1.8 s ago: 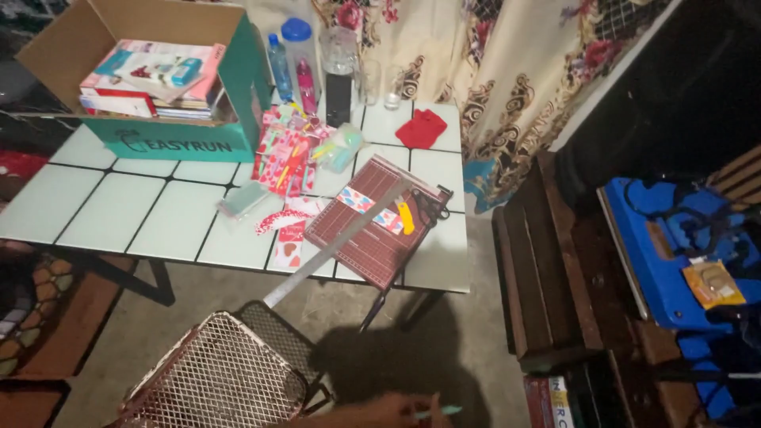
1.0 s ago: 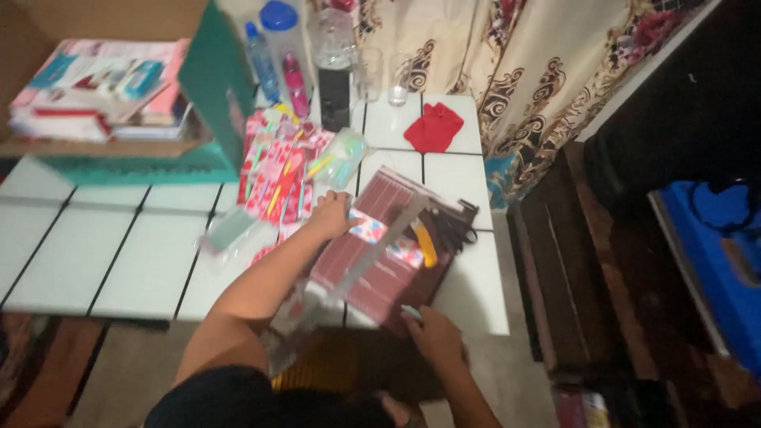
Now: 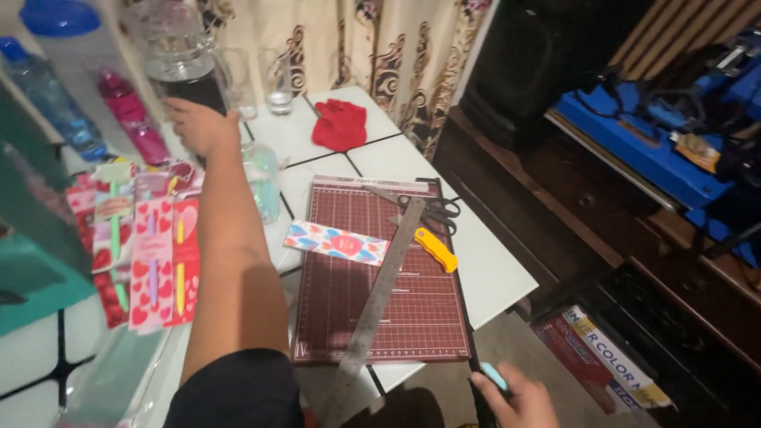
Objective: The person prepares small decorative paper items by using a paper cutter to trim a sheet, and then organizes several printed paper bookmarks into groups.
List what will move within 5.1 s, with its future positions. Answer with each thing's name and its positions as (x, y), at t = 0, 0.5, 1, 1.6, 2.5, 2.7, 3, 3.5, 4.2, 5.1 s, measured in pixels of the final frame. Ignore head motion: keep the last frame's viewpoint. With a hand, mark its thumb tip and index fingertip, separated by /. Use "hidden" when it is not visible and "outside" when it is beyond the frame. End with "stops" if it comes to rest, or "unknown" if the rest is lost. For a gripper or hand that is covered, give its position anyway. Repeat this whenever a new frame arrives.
light blue pen: (495, 377) (441, 323) (398, 279) (426, 260) (476, 280) (478, 283) (474, 285) (472, 288) (468, 291) (456, 300)
card with blue and pink hearts: (337, 243) (337, 243) (333, 235) (382, 259) (394, 301) (396, 303) (388, 316) (396, 313) (395, 328) (397, 320)
left hand: (238, 110)/(162, 100) (293, 166)/(280, 152) (312, 234)/(292, 187) (361, 277)/(345, 201) (381, 324)/(398, 281) (384, 327)/(400, 272) (390, 329)/(402, 269) (389, 328)/(402, 280) (392, 347)/(409, 306) (380, 354)/(407, 303)
right hand: (476, 379)/(491, 391) (435, 336)/(443, 329) (400, 298)/(399, 283) (390, 263)/(395, 268) (494, 271)/(485, 255) (492, 275)/(493, 248) (487, 279)/(502, 240) (482, 284)/(513, 234) (481, 288)/(510, 234) (467, 297)/(497, 241)

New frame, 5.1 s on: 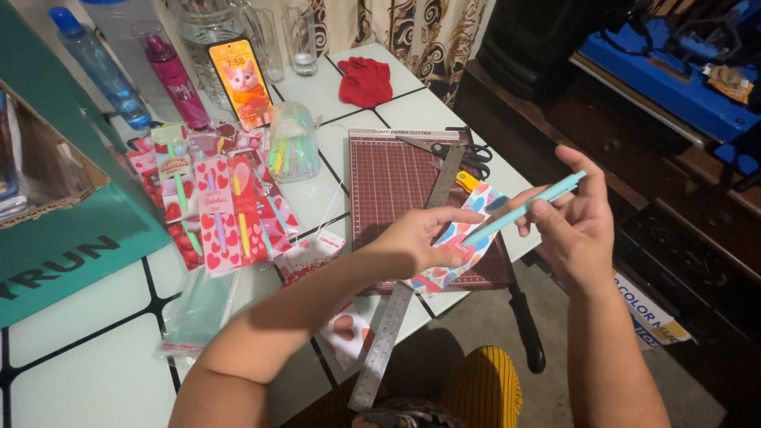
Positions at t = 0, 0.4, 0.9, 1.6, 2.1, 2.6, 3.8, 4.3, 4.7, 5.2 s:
light blue pen: (523, 209) (509, 209) (505, 208) (502, 205) (497, 205) (499, 204) (473, 226) (471, 232) (475, 237) (454, 213)
card with blue and pink hearts: (459, 240) (463, 254) (458, 251) (464, 251) (460, 253) (463, 249) (461, 235) (469, 231) (478, 226) (452, 209)
left hand: (454, 262)/(475, 216) (443, 266)/(466, 219) (440, 266)/(463, 217) (438, 266)/(465, 216) (445, 262)/(471, 210) (445, 259)/(475, 211) (455, 269)/(484, 192) (458, 265)/(479, 181) (468, 253)/(485, 179) (339, 216)/(352, 171)
right hand: (536, 204)/(563, 148) (521, 199)/(532, 156) (516, 194)/(525, 150) (512, 189)/(522, 146) (505, 190)/(516, 152) (507, 188)/(520, 150) (510, 192)/(504, 177) (497, 194)/(496, 183) (504, 204)/(505, 197) (454, 178)/(454, 192)

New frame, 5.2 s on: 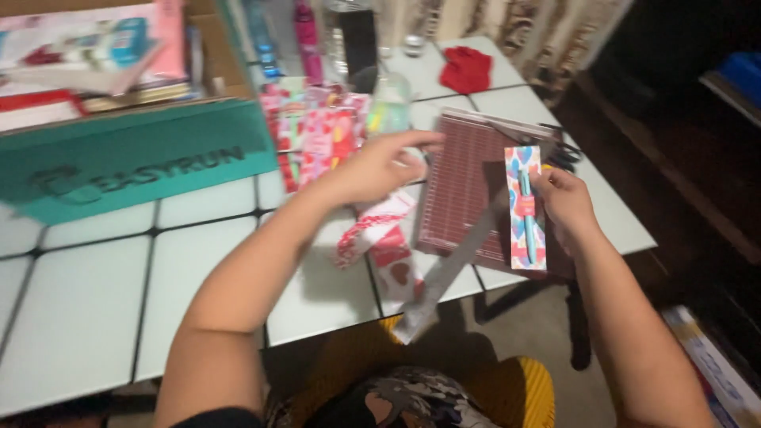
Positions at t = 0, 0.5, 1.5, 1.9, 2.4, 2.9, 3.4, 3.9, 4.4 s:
light blue pen: (527, 212) (495, 216) (511, 225) stops
card with blue and pink hearts: (526, 208) (496, 216) (507, 219) stops
single clear plastic sleeve: hidden hidden hidden hidden hidden hidden hidden (335, 260) (391, 259)
pack of clear plastic sleeves: (292, 231) (290, 241) (326, 239) (326, 247) (329, 242) stops
left hand: (420, 173)/(442, 137) (278, 285)/(289, 237) (285, 286)/(307, 296) (313, 287)/(308, 273) (322, 278)/(306, 284) (309, 268)/(314, 259) (308, 266)/(307, 265) (335, 265)/(330, 263) (381, 244)/(390, 240)
right hand: (535, 173)/(532, 187) (525, 281)/(517, 248) (513, 378)/(502, 356) (495, 369)/(483, 350) (493, 375)/(481, 358) (493, 379)/(482, 358) (473, 365)/(461, 347) (387, 292)/(385, 278) (380, 270)/(387, 234)

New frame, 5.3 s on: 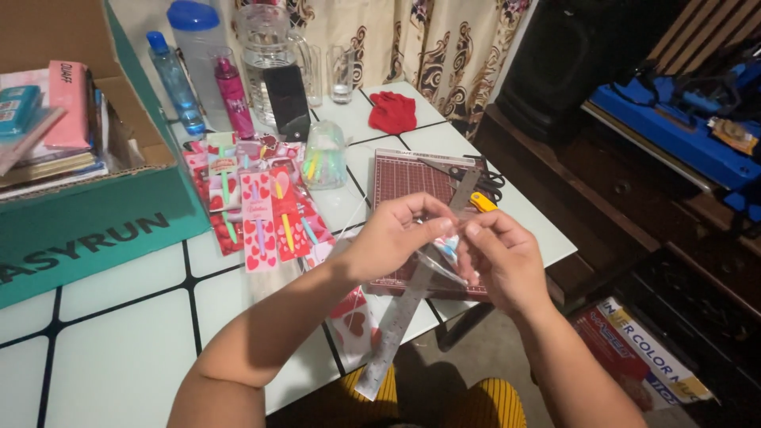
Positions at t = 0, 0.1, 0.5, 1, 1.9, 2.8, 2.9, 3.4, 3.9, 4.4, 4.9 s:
light blue pen: (448, 251) (448, 251) (437, 234) (428, 219) (522, 162) (493, 188) (493, 188) (494, 195) (512, 186) (496, 191) (480, 195)
card with blue and pink hearts: (446, 246) (446, 246) (446, 246) (429, 221) (532, 154) (505, 177) (504, 178) (502, 182) (516, 179) (504, 182) (490, 187)
single clear plastic sleeve: (445, 252) (441, 249) (435, 239) (433, 226) (423, 242) (407, 266) (406, 266) (405, 268) (417, 266) (412, 276) (411, 285)
left hand: (452, 224)/(457, 213) (450, 217)/(456, 212) (427, 200)/(431, 201) (420, 187)/(418, 188) (432, 205)/(429, 204) (436, 203)/(436, 199) (435, 204)/(434, 198) (435, 206)/(437, 198) (442, 212)/(440, 206) (445, 218)/(438, 215) (450, 225)/(437, 225)
right hand: (471, 227)/(466, 228) (460, 224)/(457, 226) (447, 206)/(442, 215) (434, 247)/(449, 229) (523, 165)/(529, 155) (494, 191)/(500, 180) (494, 192)/(500, 183) (497, 198)/(502, 184) (518, 187)/(520, 180) (498, 187)/(502, 180) (480, 193)/(485, 189)

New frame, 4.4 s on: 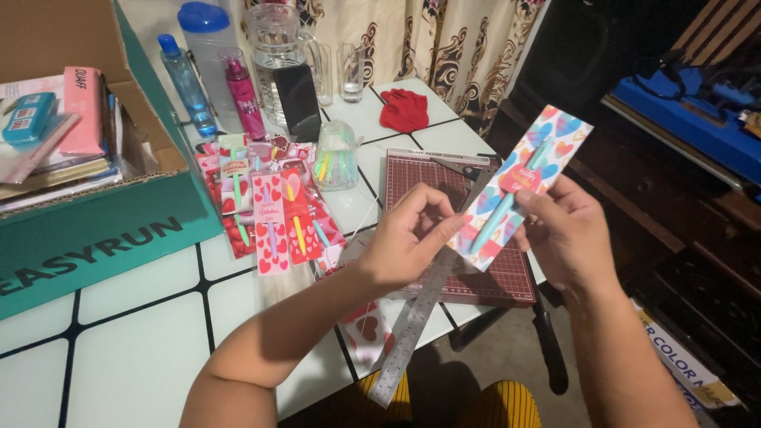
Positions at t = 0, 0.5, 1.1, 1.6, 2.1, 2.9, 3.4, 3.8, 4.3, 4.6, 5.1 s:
light blue pen: (511, 196) (494, 201) (479, 215) (508, 184) (528, 190) (517, 242) (477, 250) (514, 249) (454, 190) (416, 202) (416, 214)
card with blue and pink hearts: (520, 187) (505, 191) (502, 198) (540, 157) (559, 171) (528, 215) (480, 249) (517, 231) (456, 185) (420, 209) (417, 218)
single clear plastic sleeve: (424, 283) (424, 291) (416, 293) (438, 272) (474, 259) (491, 260) (479, 244) (518, 214) (460, 174) (423, 218) (421, 233)
left hand: (458, 224)/(451, 221) (464, 230)/(450, 230) (452, 212)/(442, 216) (464, 193)/(456, 194) (505, 175)/(493, 176) (551, 191)/(545, 191) (526, 146)/(524, 148) (516, 171)/(511, 156) (474, 116)/(481, 111) (434, 251)/(440, 243) (418, 303)/(426, 279)
right hand: (513, 192)/(517, 184) (494, 198)/(500, 194) (478, 219)/(485, 220) (533, 187)/(527, 181) (537, 212)/(531, 193) (567, 170)/(563, 168) (531, 196)/(540, 177) (552, 137)/(552, 129) (506, 127)/(503, 116) (459, 253)/(452, 254) (449, 286)/(441, 270)

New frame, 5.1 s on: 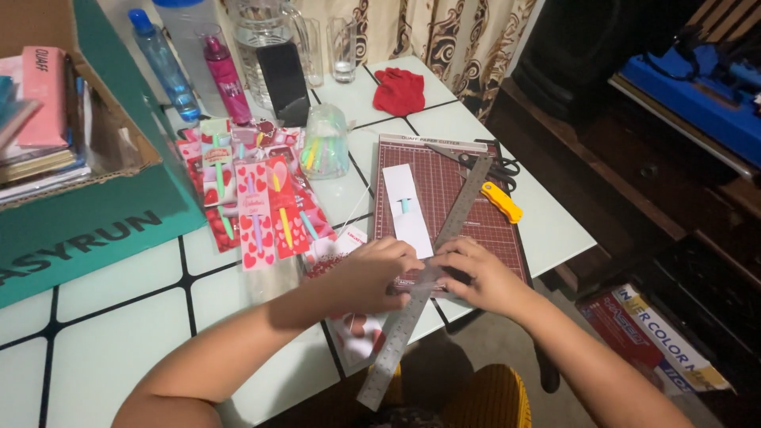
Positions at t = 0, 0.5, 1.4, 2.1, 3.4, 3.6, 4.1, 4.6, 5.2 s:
long metal ruler: (429, 275) (433, 276) (465, 226) stops
left hand: (406, 300)/(415, 275) (429, 293)/(432, 271) (425, 294)/(430, 272) (430, 294)/(431, 284) (427, 298)/(423, 296) (425, 298)/(420, 298) (421, 296)/(420, 295) (420, 287)/(421, 283) (415, 285)/(423, 259)
right hand: (439, 283)/(430, 266) (429, 343)/(429, 334) (499, 282)/(486, 261) (443, 295)/(434, 300) (434, 301)/(423, 294) (436, 301)/(423, 293) (431, 299)/(422, 289) (420, 288)/(424, 282) (415, 275)/(414, 272)

